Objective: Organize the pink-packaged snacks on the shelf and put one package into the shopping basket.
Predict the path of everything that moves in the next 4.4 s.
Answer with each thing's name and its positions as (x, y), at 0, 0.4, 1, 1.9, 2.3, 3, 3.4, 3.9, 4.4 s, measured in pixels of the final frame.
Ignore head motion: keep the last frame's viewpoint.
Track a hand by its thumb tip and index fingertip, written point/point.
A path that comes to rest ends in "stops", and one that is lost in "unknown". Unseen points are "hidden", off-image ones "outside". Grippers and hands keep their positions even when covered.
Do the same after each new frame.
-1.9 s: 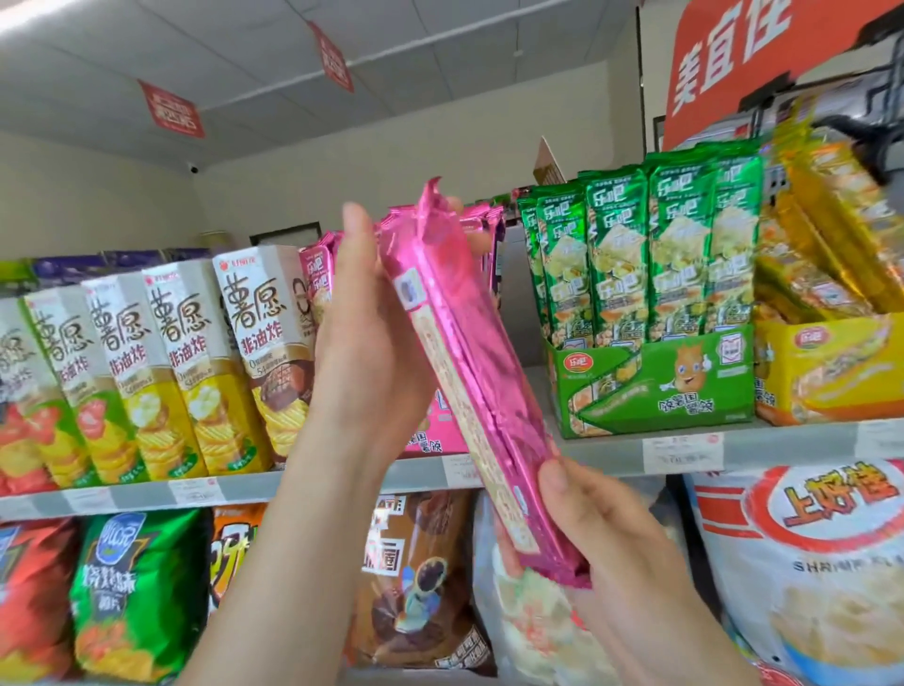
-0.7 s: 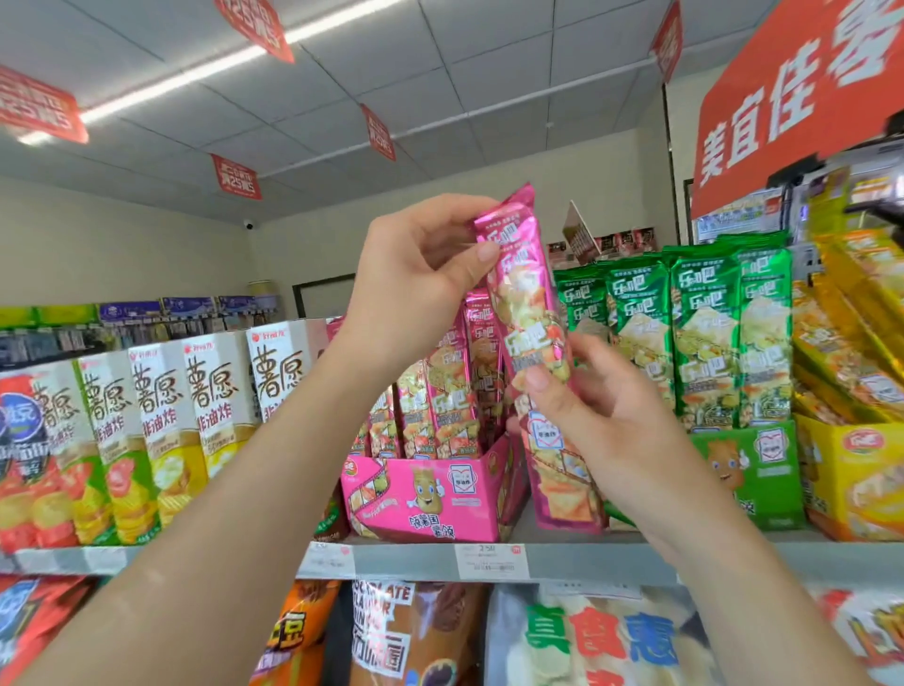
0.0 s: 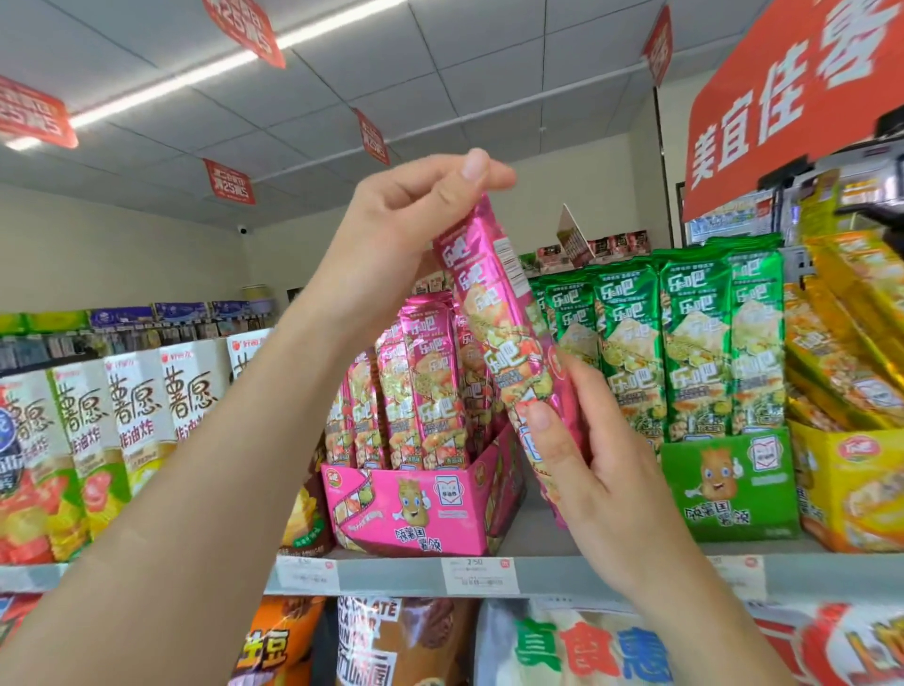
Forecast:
long pink snack pack: (516, 354) (524, 289) (466, 315) (452, 385) hidden hidden hidden hidden hidden
long pink snack pack: hidden hidden hidden hidden (484, 241) (551, 479) (549, 531) (565, 595) (484, 541)
left hand: (480, 173)/(504, 206) (437, 196)/(472, 242) (441, 320)/(439, 301) (453, 327)/(437, 319) (451, 329)/(431, 326) (436, 280)/(453, 296) (476, 394)/(495, 408) (483, 419)/(497, 417) (290, 457)/(319, 474)
right hand: (537, 405)/(528, 357) (541, 349)/(536, 312) (444, 374)/(458, 369) (467, 341)/(449, 296) (506, 170)/(519, 106) (518, 359)/(493, 325) (515, 457)/(488, 388) (498, 520)/(485, 439) (588, 600)/(562, 500)

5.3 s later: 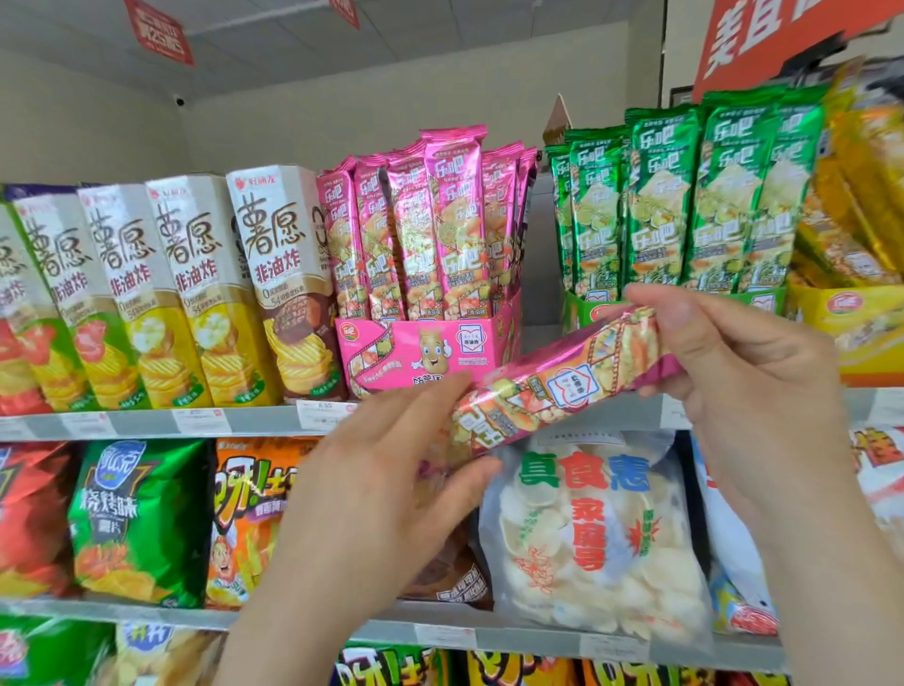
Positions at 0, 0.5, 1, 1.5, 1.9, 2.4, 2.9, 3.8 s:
long pink snack pack: (525, 399) (562, 431) (489, 405) (556, 361) (633, 279) (629, 151) (530, 147) (500, 225)
left hand: (487, 448)/(471, 377) (558, 459)/(537, 390) (422, 367)/(372, 275) (379, 322)/(412, 386) (463, 325)/(479, 347) (536, 146)/(513, 150) (485, 164)/(489, 163) (470, 161)/(481, 148)
right hand: (685, 293)/(640, 279) (592, 334)/(547, 287) (558, 435)/(520, 377) (733, 302)/(668, 301) (713, 197)/(778, 96) (679, 34)/outside (548, 35)/(552, 19) (503, 208)/(542, 132)

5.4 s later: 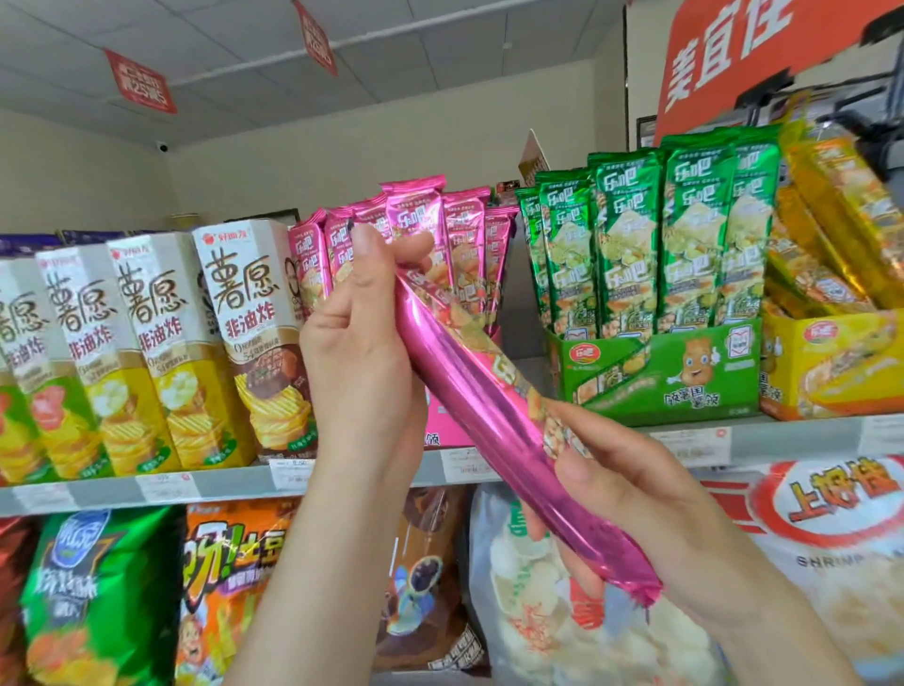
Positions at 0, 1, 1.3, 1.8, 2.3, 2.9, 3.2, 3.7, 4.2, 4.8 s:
long pink snack pack: (501, 417) (462, 382) (468, 373) (468, 354) (512, 362) (562, 249) (592, 267) (574, 214) (492, 165) (476, 268)
left hand: (380, 245)/(414, 250) (442, 274)/(420, 273) (479, 334)/(437, 292) (462, 309)/(477, 304) (513, 319)/(512, 264) (556, 109)/(551, 89) (520, 179)/(497, 198) (506, 176)/(472, 201) (463, 219)/(460, 217) (427, 290)/(472, 162)
right hand: (550, 462)/(503, 396) (612, 458)/(536, 444) (566, 487)/(561, 388) (541, 495)/(509, 422) (540, 459)/(520, 389) (533, 262)/(583, 169) (562, 264)/(603, 166) (548, 208)/(636, 97) (484, 174)/(493, 30) (485, 257)/(454, 171)

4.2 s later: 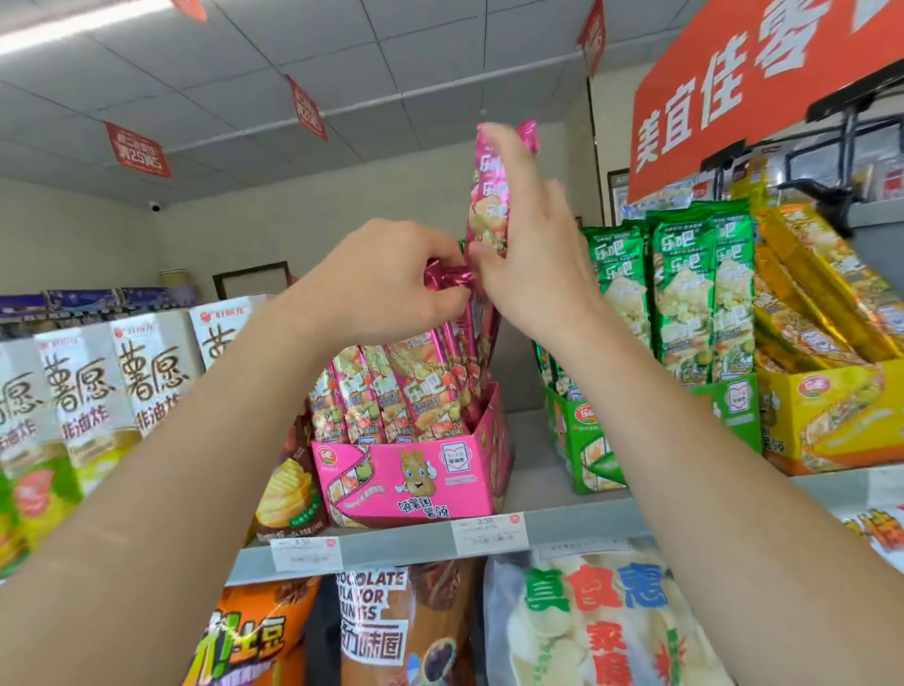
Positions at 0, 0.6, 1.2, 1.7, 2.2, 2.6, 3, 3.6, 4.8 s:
long pink snack pack: (490, 238) (477, 331) hidden hidden hidden hidden hidden hidden hidden
long pink snack pack with torn wrapper: (362, 393) (362, 393) (362, 393) (362, 393) (362, 393) (362, 393) (361, 386) (344, 330) (379, 542)
left hand: (465, 289)/(462, 286) (435, 362)/(471, 236) (458, 335)/(457, 256) (379, 337)/(378, 266) (397, 342)/(389, 286) (396, 340)/(381, 286) (395, 352)/(373, 284) (367, 274)/(347, 219) (198, 480)/(186, 498)
right hand: (482, 245)/(487, 124) (485, 321)/(452, 241) (457, 448)/(491, 415) (474, 381)/(514, 394) (475, 385)/(496, 371) (435, 361)/(444, 278) (418, 313)/(419, 262) (415, 326)/(411, 263) (510, 584)/(500, 523)

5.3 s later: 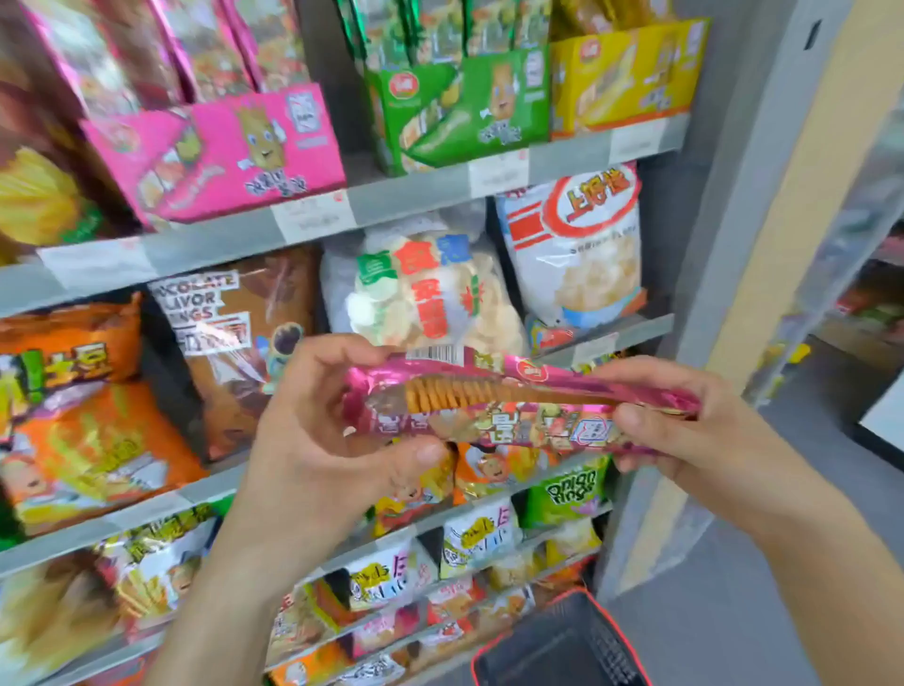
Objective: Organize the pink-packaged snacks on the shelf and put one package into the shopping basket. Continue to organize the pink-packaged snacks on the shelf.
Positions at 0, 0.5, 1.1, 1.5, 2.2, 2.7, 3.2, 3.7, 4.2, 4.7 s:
long pink snack pack with torn wrapper: (520, 405) (708, 681) outside outside outside outside hidden hidden hidden hidden
long pink snack pack: (209, 45) (209, 45) (209, 45) (209, 45) (209, 45) (209, 45) (209, 45) (209, 45) (209, 45) outside
left hand: (443, 447)/(389, 370) outside/(662, 643) outside outside outside (513, 542)/(534, 533) (384, 323)/(415, 304) (219, 107)/(219, 76) (245, 47)/outside (247, 32)/outside
right hand: (627, 438)/(580, 380) (801, 657)/(782, 631) outside outside/(646, 677) outside/(654, 683) (643, 545)/(624, 527) (564, 310)/(535, 272) (347, 116)/(335, 30) (251, 31)/(309, 39) (255, 35)/(316, 53)

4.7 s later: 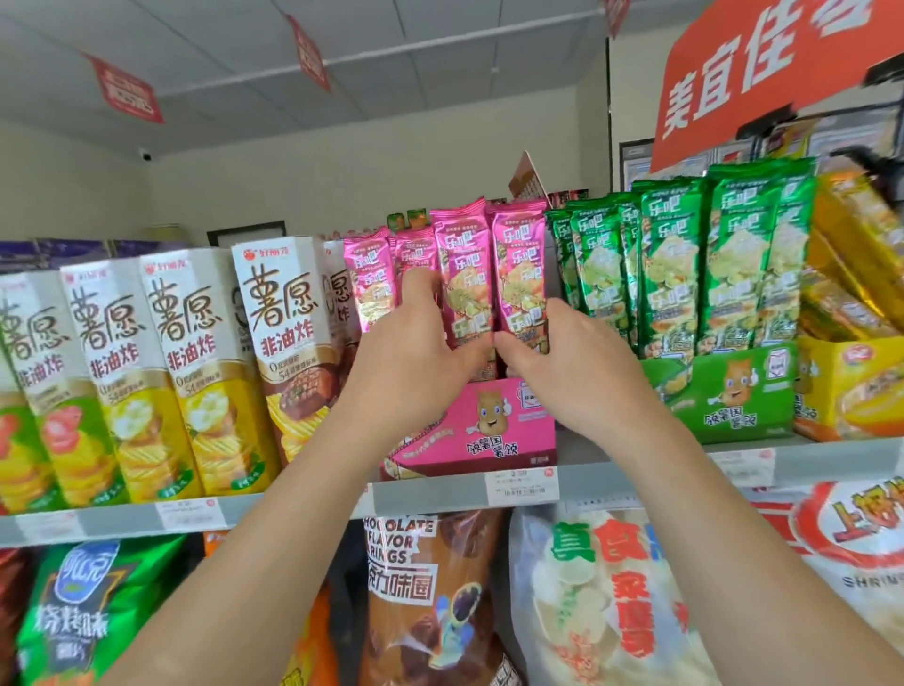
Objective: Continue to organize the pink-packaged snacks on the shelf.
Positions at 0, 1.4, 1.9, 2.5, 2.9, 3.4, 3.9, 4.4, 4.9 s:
long pink snack pack: (468, 297) (430, 463) (448, 426) (422, 442) (409, 446) (446, 402) (419, 232) (482, 310) (487, 315)
left hand: (491, 332)/(443, 275) (369, 291)/(417, 303) (493, 452)/(474, 422) (435, 440)/(453, 420) (387, 438)/(415, 404) (429, 226)/(486, 260) (431, 91)/(407, 86) (489, 225)/(471, 224) (461, 242)/(468, 223)
right hand: (495, 329)/(538, 335) (466, 532)/(436, 529) (455, 536)/(470, 450) (448, 583)/(466, 511) (477, 569)/(484, 475) (405, 575)/(498, 531) (406, 365)/(446, 357) (478, 235)/(456, 194) (453, 259)/(469, 230)

